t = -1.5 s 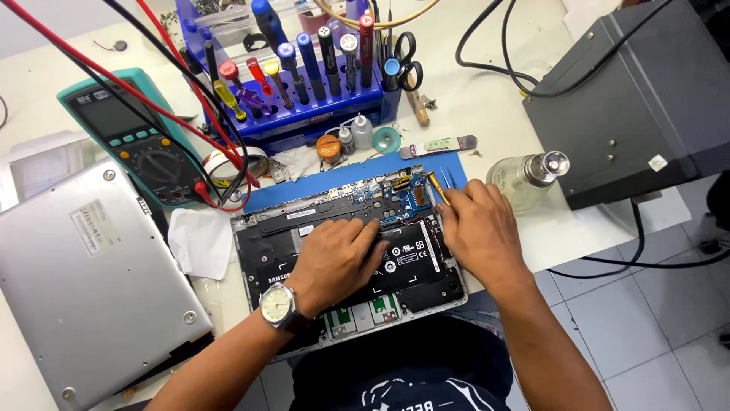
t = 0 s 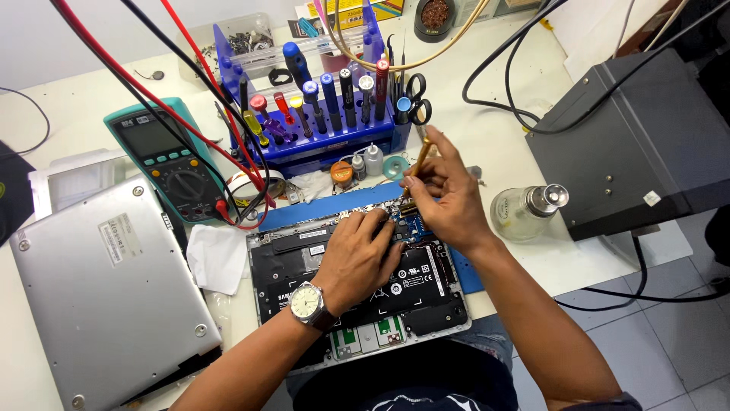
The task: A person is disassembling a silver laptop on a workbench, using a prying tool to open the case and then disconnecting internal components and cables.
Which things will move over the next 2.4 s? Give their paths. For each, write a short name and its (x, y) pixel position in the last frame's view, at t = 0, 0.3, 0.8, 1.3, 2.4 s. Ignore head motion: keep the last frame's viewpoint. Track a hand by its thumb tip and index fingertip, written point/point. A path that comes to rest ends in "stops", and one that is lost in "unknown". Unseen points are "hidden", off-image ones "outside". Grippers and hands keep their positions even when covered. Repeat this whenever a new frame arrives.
small gold screwdriver: (417, 166) (410, 170) (409, 173) (397, 183) (404, 180)
right hand: (411, 181)/(430, 125) (404, 180)/(424, 133) (404, 183)/(421, 139) (390, 189)/(396, 158) (401, 187)/(410, 152)

